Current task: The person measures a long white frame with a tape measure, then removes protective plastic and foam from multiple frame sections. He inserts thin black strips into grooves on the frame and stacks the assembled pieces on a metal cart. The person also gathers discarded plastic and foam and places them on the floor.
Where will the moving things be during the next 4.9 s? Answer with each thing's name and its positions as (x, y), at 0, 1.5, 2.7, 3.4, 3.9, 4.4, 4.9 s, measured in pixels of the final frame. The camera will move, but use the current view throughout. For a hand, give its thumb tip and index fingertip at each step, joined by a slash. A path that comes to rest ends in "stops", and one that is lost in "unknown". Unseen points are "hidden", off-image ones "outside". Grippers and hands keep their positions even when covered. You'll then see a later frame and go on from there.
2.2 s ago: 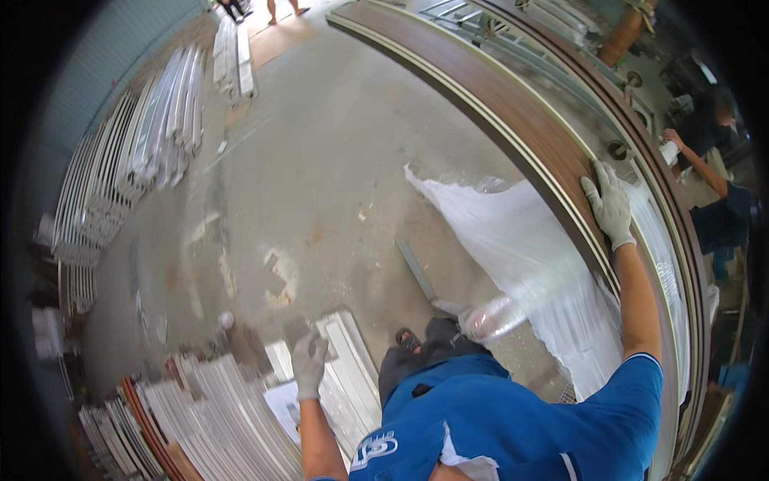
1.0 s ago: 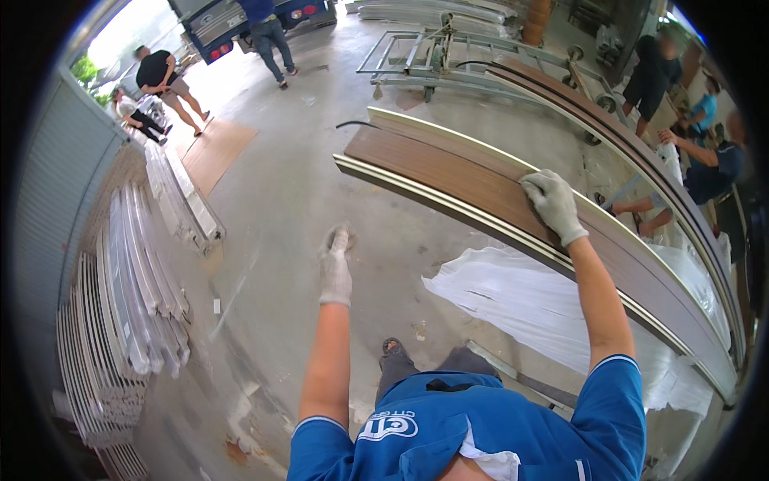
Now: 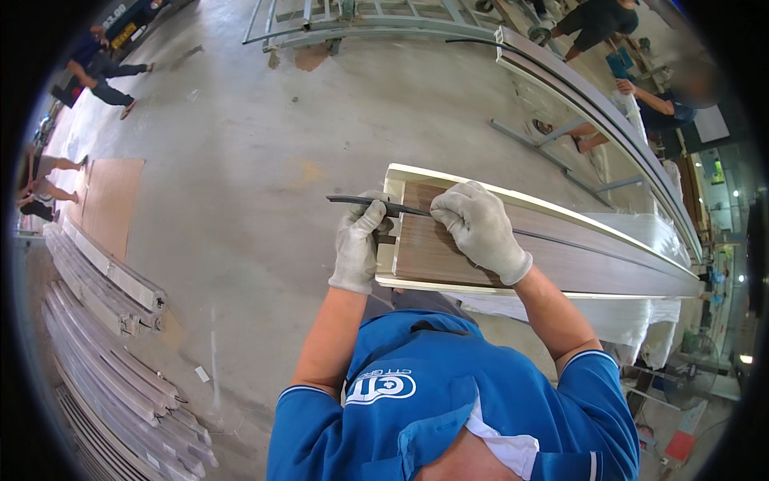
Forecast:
thin black rubber seal strip: (541, 237) (562, 240) (583, 98) stops
thin black rubber seal strip: (601, 111) (601, 111) (601, 111) (601, 111) (569, 147) (565, 145) (564, 133)
left hand: (379, 201)/(385, 199) (290, 187)/(309, 194) outside/(461, 11) (490, 54)/(534, 59) (501, 52)/(512, 66) (490, 57)/(491, 67) (493, 55)/(495, 67)
right hand: (437, 215)/(437, 209) (396, 278)/(405, 220) (427, 38)/(432, 42) (482, 54)/(505, 75) (480, 58)/(474, 67) (474, 58)/(464, 64) (468, 52)/(465, 66)

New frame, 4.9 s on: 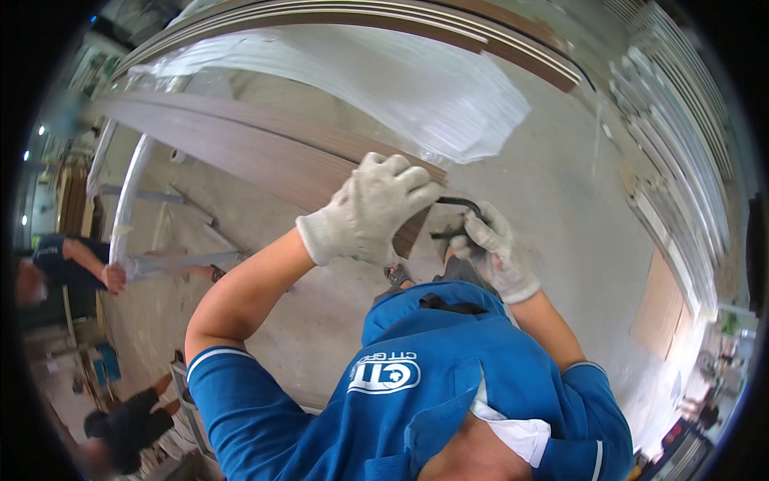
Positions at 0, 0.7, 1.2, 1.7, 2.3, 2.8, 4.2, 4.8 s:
wide brown wood-grain frame board with cream underside: (384, 10) (384, 10) (384, 10) (384, 10) (384, 10) (384, 10) (384, 10) (475, 13)
thin black rubber seal strip: (300, 142) (279, 133) (238, 126) (230, 122) (265, 130) (249, 124) stops
left hand: (403, 244)/(436, 193) (407, 240)/(438, 195) (420, 245)/(448, 196) (418, 243)/(444, 205) (424, 242)/(440, 202) (409, 257)/(430, 198) (521, 144)/(502, 129) (525, 81)/(511, 85)
right hand: (474, 220)/(463, 217) (449, 232)/(442, 211) (457, 210)/(465, 195) (462, 218)/(474, 201) (456, 215)/(459, 189) (537, 138)/(542, 119) (536, 41)/(526, 34) (530, 41)/(506, 52)

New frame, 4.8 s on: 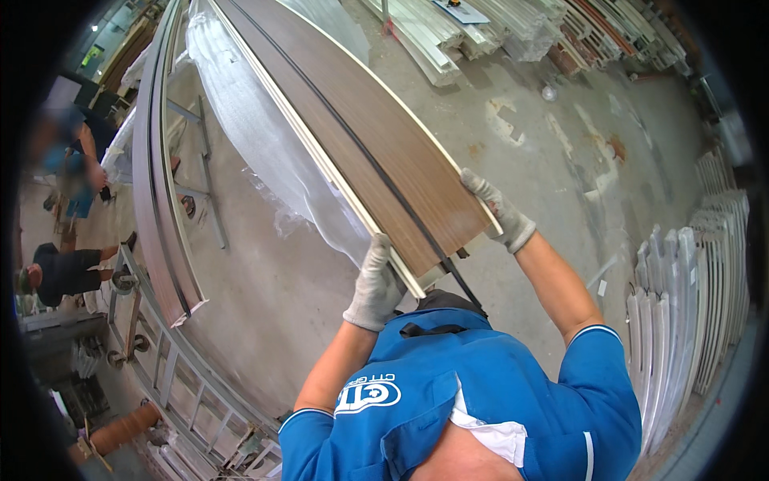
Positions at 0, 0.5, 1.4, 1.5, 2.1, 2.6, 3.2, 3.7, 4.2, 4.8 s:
wide brown wood-grain frame board with cream underside: (348, 130) (308, 138) (206, 184) (206, 184) (206, 184) (206, 184) outside outside (220, 2) (225, 7)
white foam and clear plastic wrapping sheet: (258, 126) (258, 126) (258, 126) (258, 126) (258, 126) (235, 26) (196, 19) stops
left hand: (378, 240)/(399, 224) (348, 268)/(342, 246) (448, 84)/(414, 69) (437, 67)/(405, 54) outside outside outside outside (222, 9)/(209, 18) (214, 7)/(210, 20)
right hand: (471, 178)/(439, 175) (420, 209)/(401, 185) (508, 86)/(497, 84) (504, 72)/(493, 70) (455, 2)/(453, 3) outside outside outside outside/(207, 3) (214, 0)/(204, 4)

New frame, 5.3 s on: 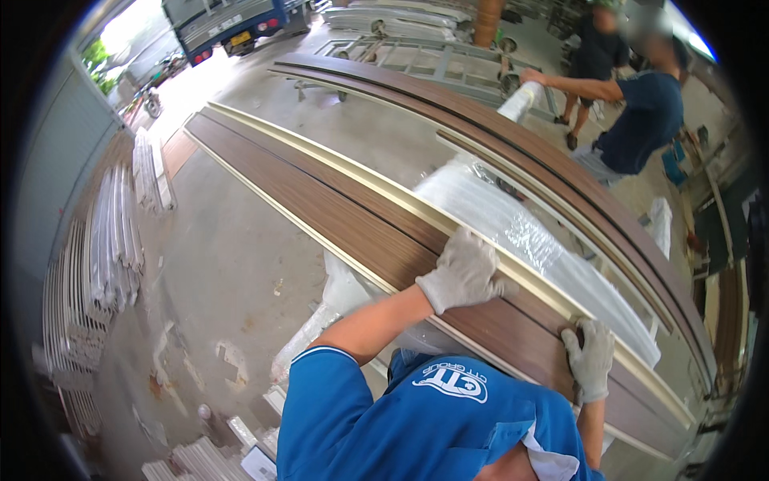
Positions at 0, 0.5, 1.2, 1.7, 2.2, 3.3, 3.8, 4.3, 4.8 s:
wide brown wood-grain frame board with cream underside: (469, 303) (419, 271) (432, 303) (502, 232) (583, 126) (583, 172) (658, 262) (655, 261) (552, 135)
left hand: (515, 290)/(477, 264) (522, 294)/(490, 266) (381, 293)/(383, 250) (385, 200)/(382, 142) (527, 107)/(533, 88) (533, 173)/(549, 151) (506, 150)/(531, 122) (532, 121)/(515, 117) (538, 192)/(544, 165)
right hand: (566, 333)/(582, 326) (570, 341)/(589, 335) (545, 402)/(578, 381) (670, 381)/(703, 355) (673, 247)/(691, 237) (634, 261)/(645, 253) (622, 242)/(634, 238) (621, 247)/(633, 243) (637, 293)/(651, 280)

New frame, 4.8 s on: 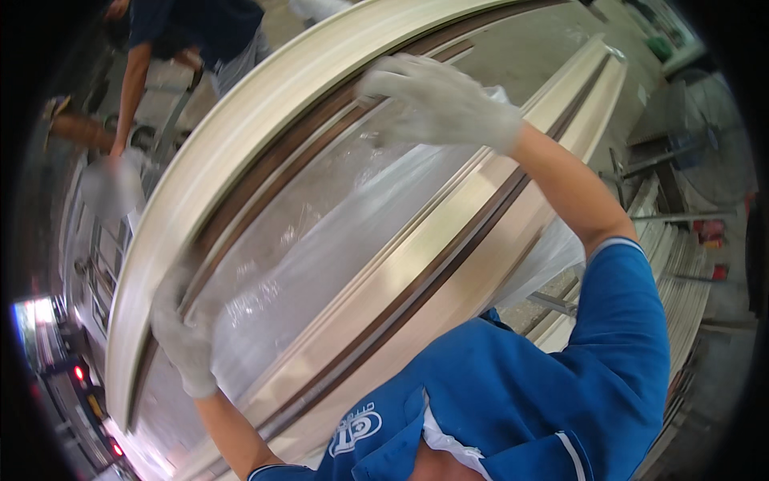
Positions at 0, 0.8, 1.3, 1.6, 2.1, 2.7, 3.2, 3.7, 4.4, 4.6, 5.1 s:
narrow brown trim board with cream underside: (421, 247) (330, 321) (248, 289) (271, 290) (282, 300) (278, 318) (420, 168) (418, 155) (377, 187) (402, 164) (364, 193)
left hand: (209, 298)/(178, 276) (301, 374)/(296, 325) (226, 333)/(211, 288) (249, 320)/(232, 295) (294, 329)/(256, 302) (277, 323)/(268, 312) (272, 346)/(241, 332) (267, 355)/(236, 320) (265, 360)/(235, 310) (267, 346)/(235, 300) (259, 346)/(232, 318)
right hand: (377, 138)/(366, 99) (428, 246)/(381, 229) (378, 168)/(304, 168) (392, 179)/(344, 176) (420, 211)/(361, 188) (410, 219)/(366, 199) (373, 249)/(338, 224) (376, 243)/(340, 218) (370, 243)/(312, 250) (364, 234)/(309, 242) (366, 239)/(306, 239)

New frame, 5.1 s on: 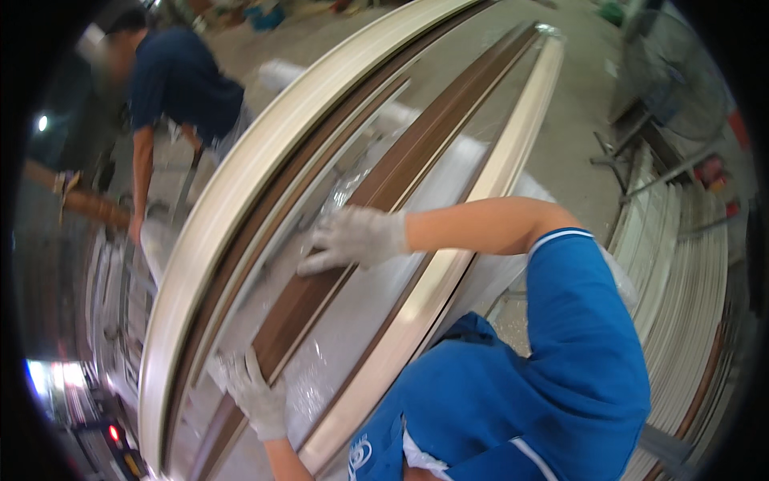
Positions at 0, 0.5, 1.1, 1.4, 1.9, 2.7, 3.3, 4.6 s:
narrow brown trim board with cream underside: (348, 228) (242, 398) stops
narrow brown trim board with cream underside: (421, 307) (397, 372) (343, 364) (315, 358) (306, 362) (305, 354) (317, 358) (236, 258)
left hand: (275, 375)/(247, 347) (367, 440)/(327, 408) (349, 422)/(321, 386) (335, 405)/(306, 369) (332, 397)/(308, 354) (340, 397)/(303, 356) (327, 403)/(302, 363) (231, 310)/(207, 280)
right hand: (352, 264)/(299, 270) (463, 312)/(402, 294) (456, 262)/(415, 259) (434, 251)/(409, 245) (417, 299)/(363, 273) (422, 277)/(375, 246) (425, 271)/(368, 270) (323, 184)/(279, 146)

